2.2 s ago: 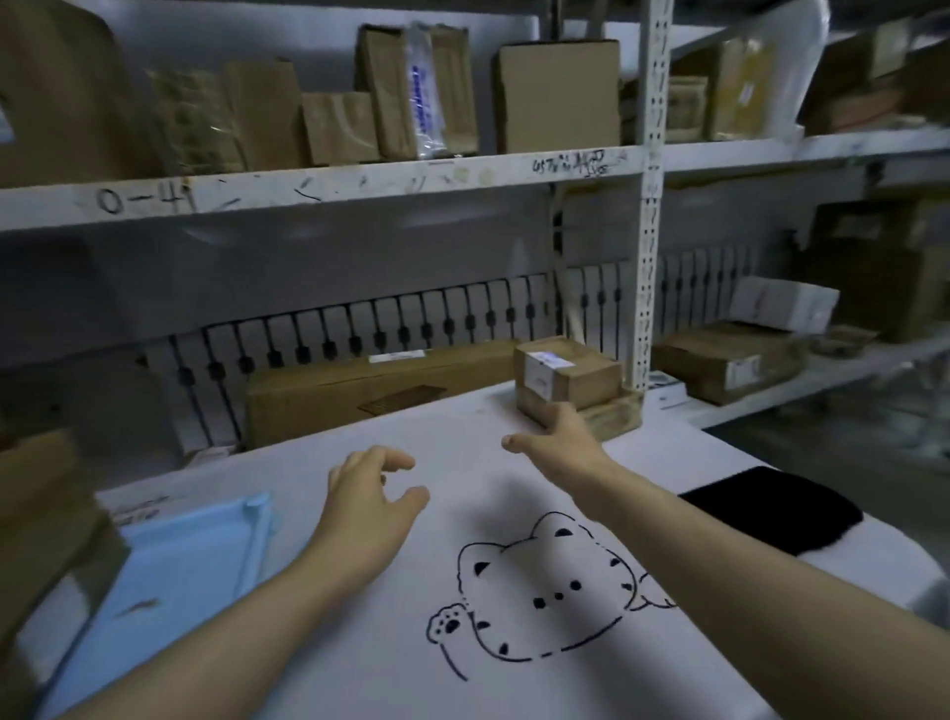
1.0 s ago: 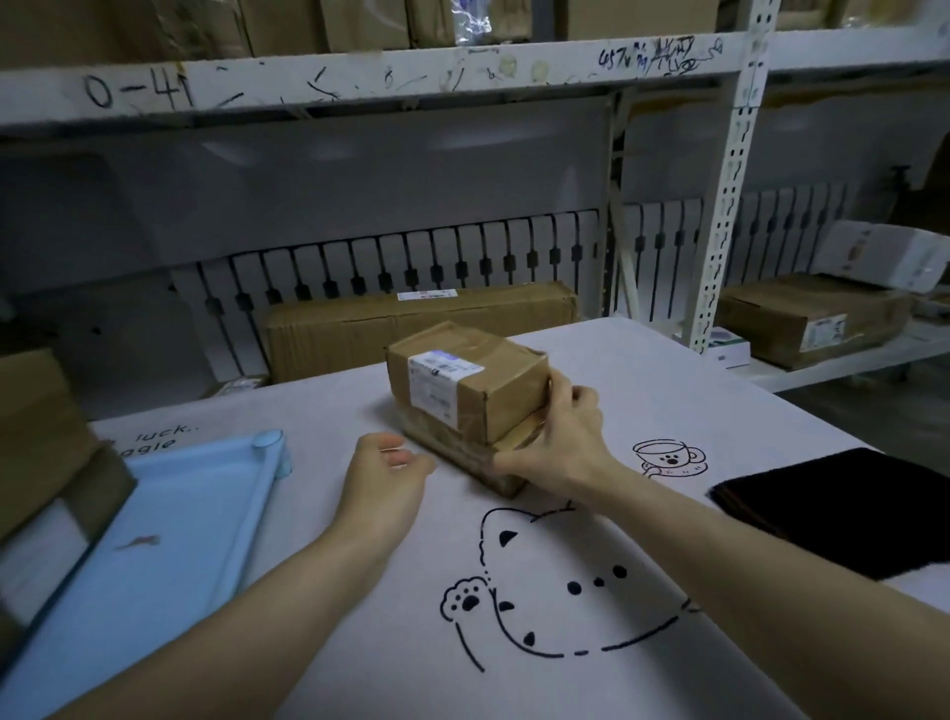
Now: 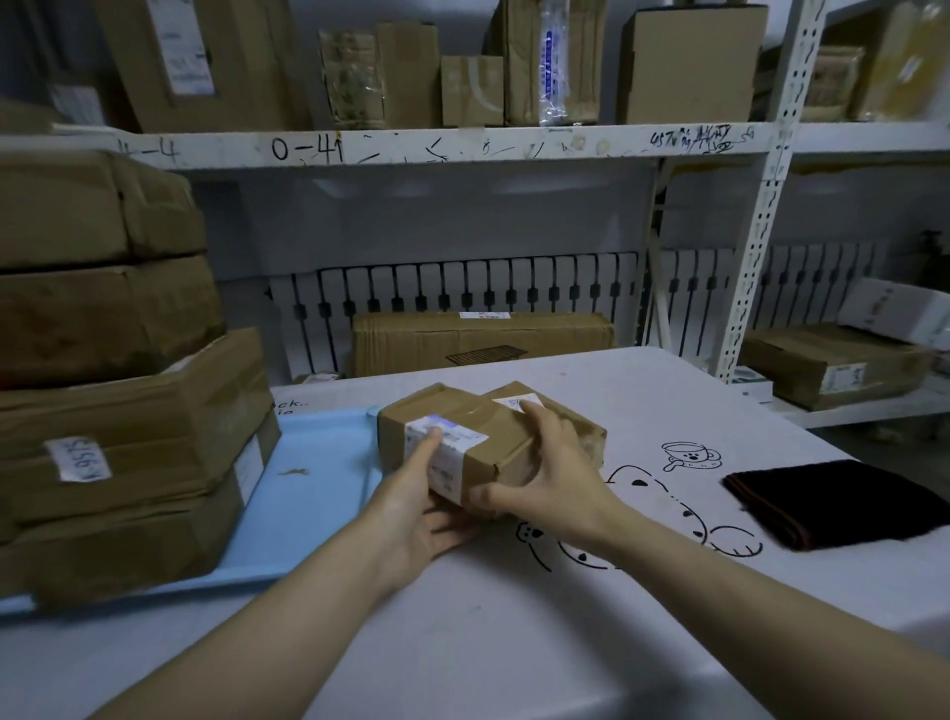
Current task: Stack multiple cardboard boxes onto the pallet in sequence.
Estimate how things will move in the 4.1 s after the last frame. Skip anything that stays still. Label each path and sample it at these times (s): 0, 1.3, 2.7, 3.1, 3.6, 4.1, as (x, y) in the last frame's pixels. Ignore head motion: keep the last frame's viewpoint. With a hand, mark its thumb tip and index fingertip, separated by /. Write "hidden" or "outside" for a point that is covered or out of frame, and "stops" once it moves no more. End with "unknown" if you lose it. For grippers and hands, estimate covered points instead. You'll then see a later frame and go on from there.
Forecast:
small brown cardboard box with white and blue label: (453, 439) (464, 502) (490, 494) (473, 506) (457, 502) (462, 487)
left hand: (446, 429)/(464, 467) (451, 551)/(428, 481) (436, 509)/(382, 408) (427, 528)/(404, 448) (406, 529)/(378, 454) (430, 522)/(409, 430)
right hand: (473, 494)/(524, 399) (507, 555)/(492, 497) (527, 524)/(535, 450) (527, 523)/(543, 410) (520, 546)/(530, 469) (498, 525)/(498, 415)

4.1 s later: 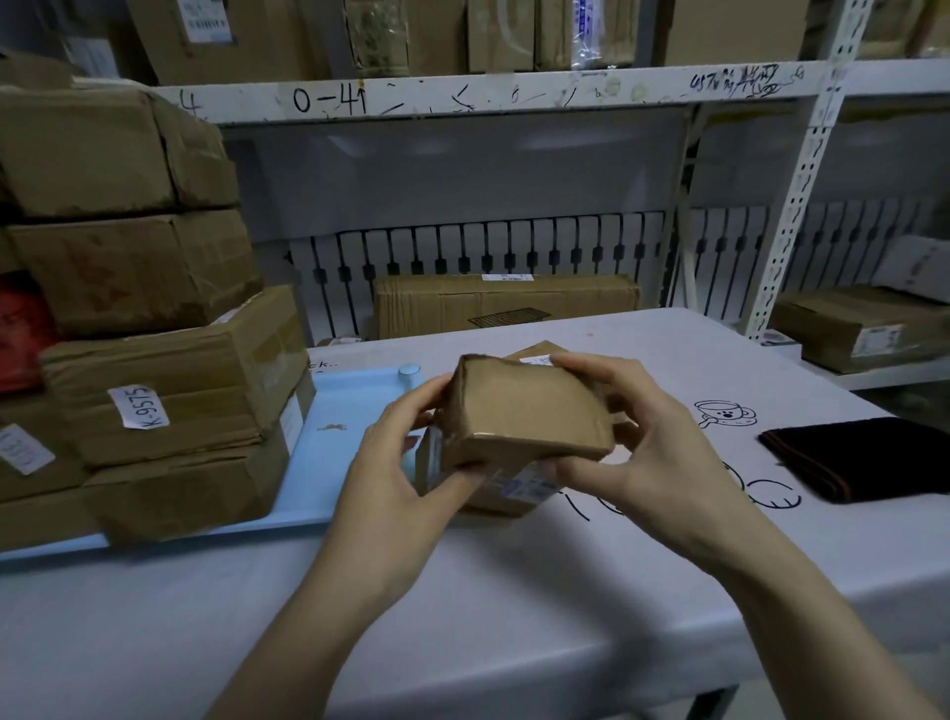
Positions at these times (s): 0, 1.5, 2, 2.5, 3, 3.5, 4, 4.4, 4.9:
small brown cardboard box with white and blue label: (520, 430) (494, 418) (464, 428) (508, 420) (471, 456) (467, 453) (498, 436) stops
left hand: (480, 468)/(460, 377) (448, 436)/(433, 404) (411, 412)/(446, 424) (426, 416)/(482, 445) (440, 449)/(483, 424) (460, 469)/(480, 433) (475, 429)/(495, 402) (478, 471)/(469, 445) (472, 470)/(462, 435)
right hand: (548, 472)/(551, 363) (515, 481)/(554, 387) (496, 512)/(539, 356) (543, 477)/(547, 390) (515, 533)/(516, 467) (507, 516)/(506, 457) (465, 523)/(499, 416) (547, 469)/(520, 421) (551, 434)/(533, 423)

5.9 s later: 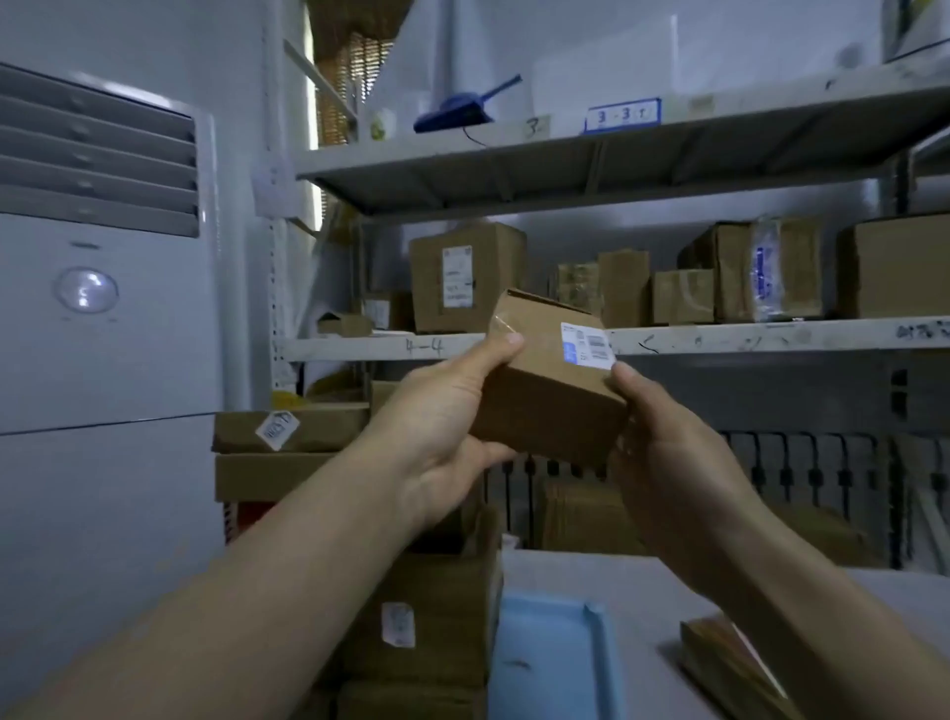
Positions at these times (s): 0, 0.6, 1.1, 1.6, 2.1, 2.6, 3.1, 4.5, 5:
small brown cardboard box with white and blue label: (552, 379) (306, 356) (330, 382) (353, 390) (384, 401) stops
flat taped cardboard box with red stripe and white label: (735, 671) (735, 671) (735, 671) (735, 671) (735, 671) (851, 718) outside outside outside
left hand: (530, 346)/(522, 352) (282, 311)/(290, 327) (284, 327)/(285, 364) (342, 315)/(347, 318) (698, 648)/(706, 652) outside outside outside outside
right hand: (610, 365)/(582, 364) (342, 335)/(359, 311) (339, 356)/(361, 343) (409, 341)/(412, 321) (803, 588)/(792, 569) (884, 700)/(934, 700) (854, 707)/outside outside outside

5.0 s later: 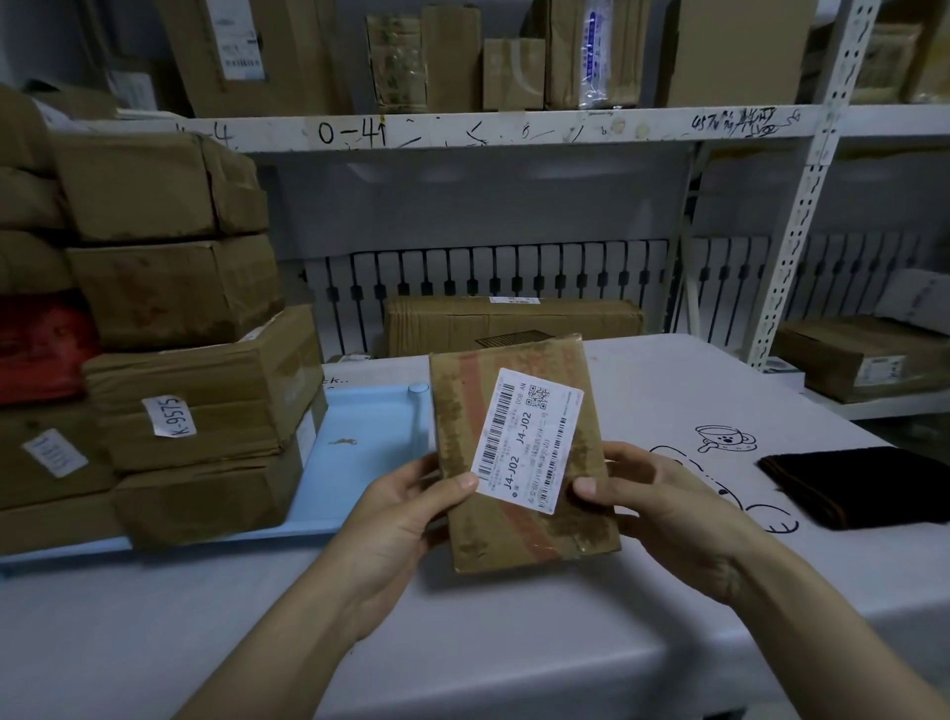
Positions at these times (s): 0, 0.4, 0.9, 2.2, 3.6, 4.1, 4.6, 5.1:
flat taped cardboard box with red stripe and white label: (522, 453) (529, 456) (533, 453) (520, 443) (538, 470) (545, 459) (541, 453) (535, 451)
left hand: (477, 485)/(483, 458) (484, 513)/(466, 449) (489, 531)/(464, 453) (456, 456)/(483, 455) (494, 452)/(502, 458) (507, 475)/(472, 434) (511, 489)/(490, 435) (521, 464)/(484, 440)
right hand: (580, 497)/(563, 459) (586, 528)/(566, 457) (586, 530)/(562, 455) (564, 467)/(573, 441) (604, 432)/(583, 459) (611, 497)/(576, 497) (621, 502)/(578, 481) (622, 488)/(586, 467)

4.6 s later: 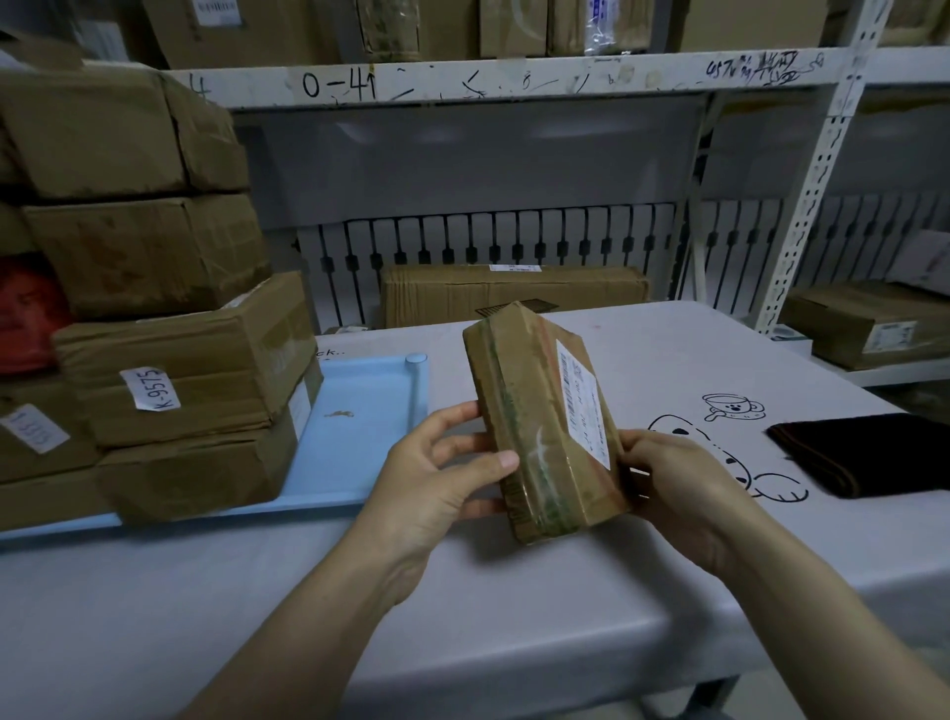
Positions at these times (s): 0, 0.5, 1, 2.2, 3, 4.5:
flat taped cardboard box with red stripe and white label: (545, 423) (536, 422) (539, 404) (538, 372) (502, 341) (125, 50)
left hand: (513, 461)/(491, 406) (523, 435)/(485, 410) (521, 476)/(478, 397) (492, 440)/(475, 358) (463, 336)/(472, 337) outside
right hand: (627, 473)/(582, 452) (628, 459)/(591, 437) (647, 398)/(606, 428) (647, 373)/(593, 402) (578, 347)/(551, 357) outside

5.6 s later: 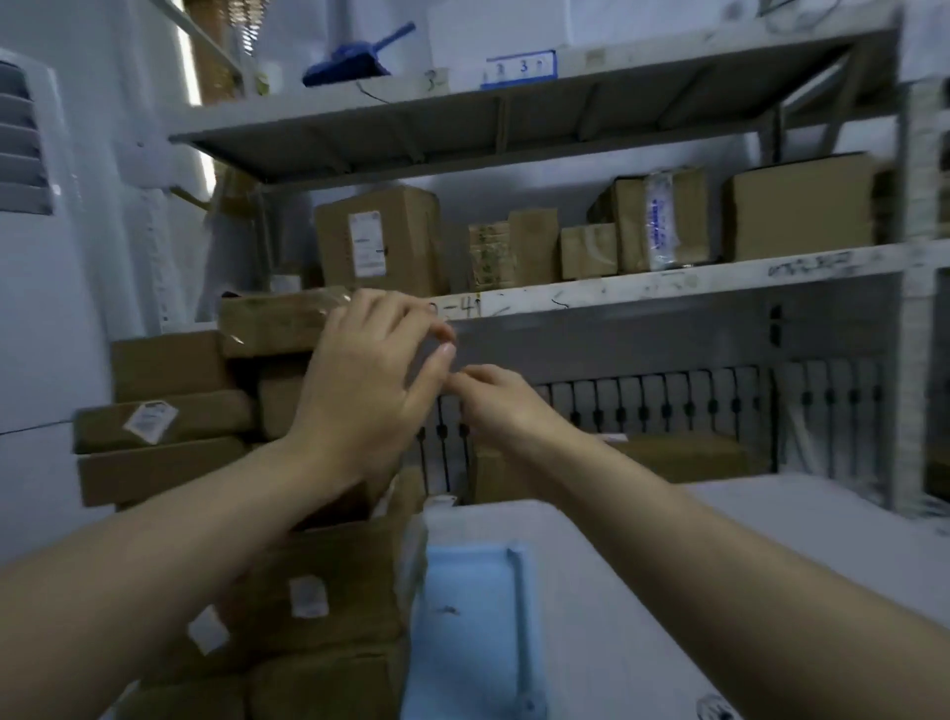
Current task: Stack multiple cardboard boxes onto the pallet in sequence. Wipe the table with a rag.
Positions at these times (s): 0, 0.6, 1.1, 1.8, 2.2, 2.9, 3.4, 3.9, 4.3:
dark brown rag: outside outside outside (702, 626) outside outside (621, 645) (600, 611) (622, 690)
left hand: (446, 340)/(443, 337) (728, 674)/(697, 613) (736, 693)/(706, 649) (620, 548)/(629, 555) (591, 679)/(564, 611) (465, 710)/(504, 686) (477, 667)/(506, 651) (473, 637)/(500, 615) (475, 638)/(496, 608)
right hand: (435, 369)/(451, 372) (881, 635)/(910, 592) outside/(946, 620) (773, 551)/(740, 555) (661, 708)/(646, 620) outside/(602, 684) (559, 624)/(555, 586) (542, 606)/(543, 574) (572, 694)/(542, 651)

